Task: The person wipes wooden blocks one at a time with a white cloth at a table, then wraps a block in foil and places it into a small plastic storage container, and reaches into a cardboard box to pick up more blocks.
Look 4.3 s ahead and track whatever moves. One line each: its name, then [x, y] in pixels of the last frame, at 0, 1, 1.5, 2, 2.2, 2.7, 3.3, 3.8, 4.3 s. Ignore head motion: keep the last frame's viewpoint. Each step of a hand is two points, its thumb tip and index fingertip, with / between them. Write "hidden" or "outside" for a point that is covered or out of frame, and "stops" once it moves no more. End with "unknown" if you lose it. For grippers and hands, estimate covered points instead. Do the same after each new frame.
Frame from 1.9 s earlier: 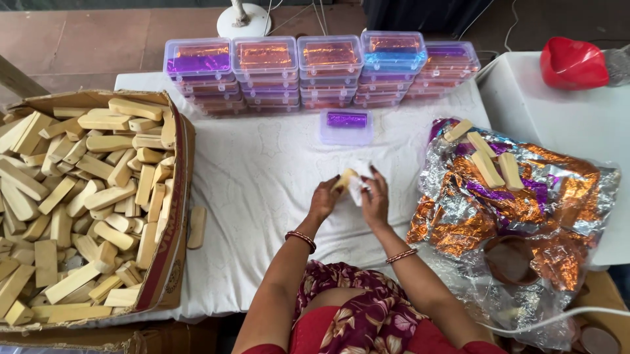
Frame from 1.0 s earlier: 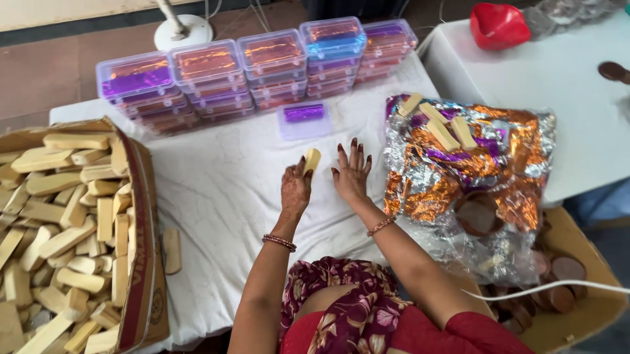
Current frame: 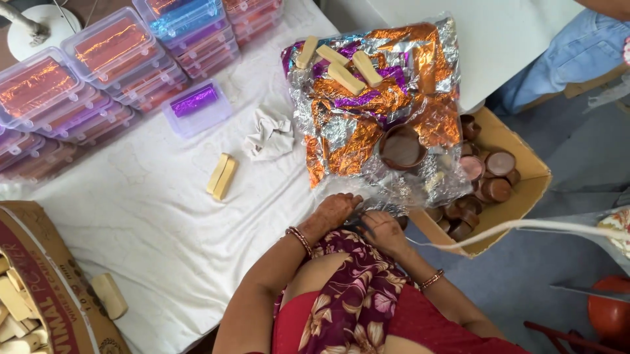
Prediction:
orange and silver foil sheet: hidden hidden [346, 181] [363, 199] [345, 186] [253, 175] [227, 179] [233, 184] [209, 189]
left hand: [353, 211]/[360, 198] [352, 203]/[359, 186] [345, 203]/[349, 181] [342, 196]/[344, 194] [325, 175]/[331, 163] [241, 169]/[228, 162] [220, 189]/[209, 181] [213, 188]/[189, 184] [201, 198]/[190, 185]
right hand: [359, 229]/[362, 216] [355, 184]/[358, 172] [347, 215]/[344, 206] [387, 188]/[381, 182] [360, 160]/[354, 153] [257, 175]/[259, 162] [233, 179]/[233, 169] [229, 182]/[231, 170] [215, 182]/[216, 159]

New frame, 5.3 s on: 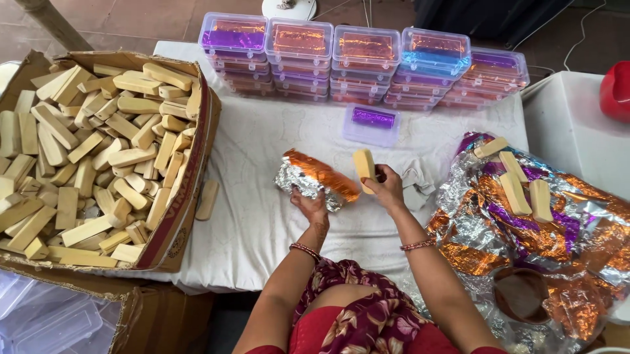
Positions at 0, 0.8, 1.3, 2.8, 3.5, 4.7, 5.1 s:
pair of wooden blocks: [365, 170] [343, 189] [343, 194] [343, 197] [343, 191] stops
orange and silver foil sheet: [317, 180] [344, 172] [344, 176] stops
left hand: [315, 190]/[294, 184] [349, 204]/[340, 188] [319, 203]/[325, 167] [331, 201]/[339, 184] [328, 199]/[325, 188] [329, 192]/[323, 187] [338, 191]/[335, 182]
right hand: [360, 183]/[369, 170] [348, 201]/[354, 185] [348, 206]/[350, 185] [351, 217]/[355, 208] [358, 200]/[363, 197] [357, 193]/[361, 190] [357, 193]/[361, 192]

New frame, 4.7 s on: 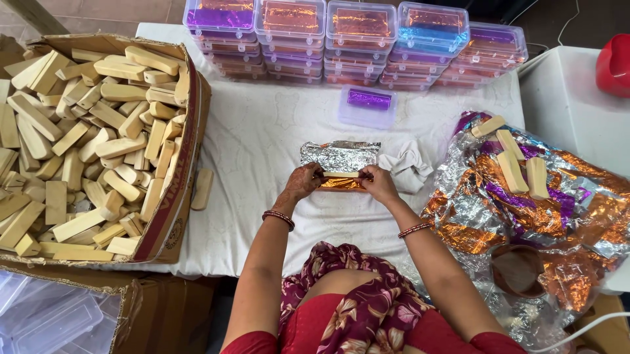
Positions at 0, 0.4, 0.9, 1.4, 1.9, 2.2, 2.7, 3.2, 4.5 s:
left hand: [327, 180]/[321, 175] [337, 178]/[333, 169] [342, 176]/[335, 173] [340, 174]/[335, 172] [338, 168]/[335, 167] [334, 163]/[334, 163] [307, 156]/[305, 150] [311, 145]/[314, 143] [337, 176]/[340, 166]
right hand: [356, 180]/[360, 177] [355, 180]/[359, 178] [355, 179]/[356, 176] [345, 195]/[343, 189] [350, 180]/[341, 173] [350, 178]/[341, 169] [346, 182]/[339, 165] [345, 185]/[339, 168] [349, 175]/[335, 157]

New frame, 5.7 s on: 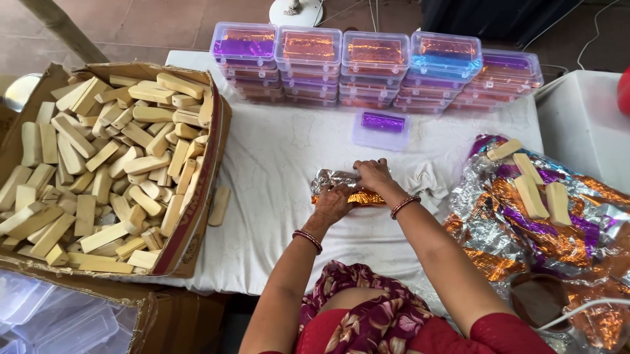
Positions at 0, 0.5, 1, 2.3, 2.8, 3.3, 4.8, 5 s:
left hand: [357, 205]/[355, 188] [356, 204]/[353, 189] [350, 196]/[350, 184] [328, 174]/[319, 161] [346, 200]/[343, 192] [341, 190]/[340, 187] [343, 213]/[342, 193] [353, 202]/[356, 191]
right hand: [357, 185]/[356, 169] [364, 186]/[356, 183] [362, 189]/[362, 190] [365, 191]/[360, 191] [367, 194]/[363, 194] [367, 191]/[358, 191] [367, 199]/[361, 196] [367, 199]/[362, 198]

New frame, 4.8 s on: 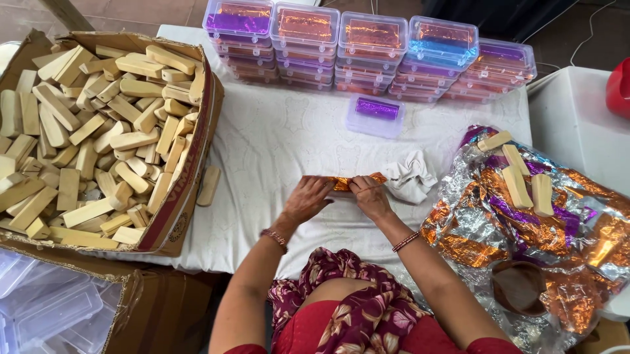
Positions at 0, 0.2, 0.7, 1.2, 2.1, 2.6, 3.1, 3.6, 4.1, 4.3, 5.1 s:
left hand: [333, 201]/[332, 182] [343, 190]/[347, 179] [337, 192]/[343, 183] [337, 192]/[344, 181] [345, 185]/[347, 180] [343, 183]/[345, 179] [341, 182]/[339, 176] [299, 168]/[296, 164] [343, 193]/[347, 183] [340, 193]/[347, 183] [348, 178]/[346, 170]
right hand: [358, 187]/[351, 185] [357, 187]/[353, 186] [377, 194]/[367, 190] [380, 174]/[382, 167] [360, 186]/[358, 181] [356, 196]/[356, 181] [363, 195]/[357, 182] [367, 196]/[361, 184] [365, 199]/[361, 183] [359, 199]/[355, 181] [360, 189]/[359, 181]

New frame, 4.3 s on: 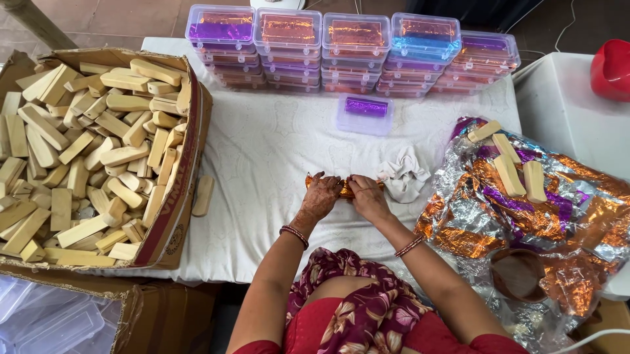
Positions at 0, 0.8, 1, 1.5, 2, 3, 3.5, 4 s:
orange and silver foil sheet: [345, 188] [345, 182] [341, 172] [344, 168] [360, 111] [358, 121] stops
small clear plastic container with purple packet: [364, 114] [364, 114] [364, 114] [364, 109] [360, 101] [365, 106] stops
left hand: [335, 193]/[341, 183] [342, 178]/[340, 170] [343, 128]/[337, 138] [346, 115]/[348, 126] [357, 102]/[349, 94] [343, 122]/[347, 111] [346, 112]/[348, 112] [346, 114]/[347, 110]
right hand: [354, 199]/[349, 181] [355, 188]/[353, 181] [358, 179]/[358, 171] [359, 177]/[358, 166] [377, 123]/[374, 110] [367, 124]/[369, 118] [379, 129]/[371, 116] [382, 120]/[372, 112]

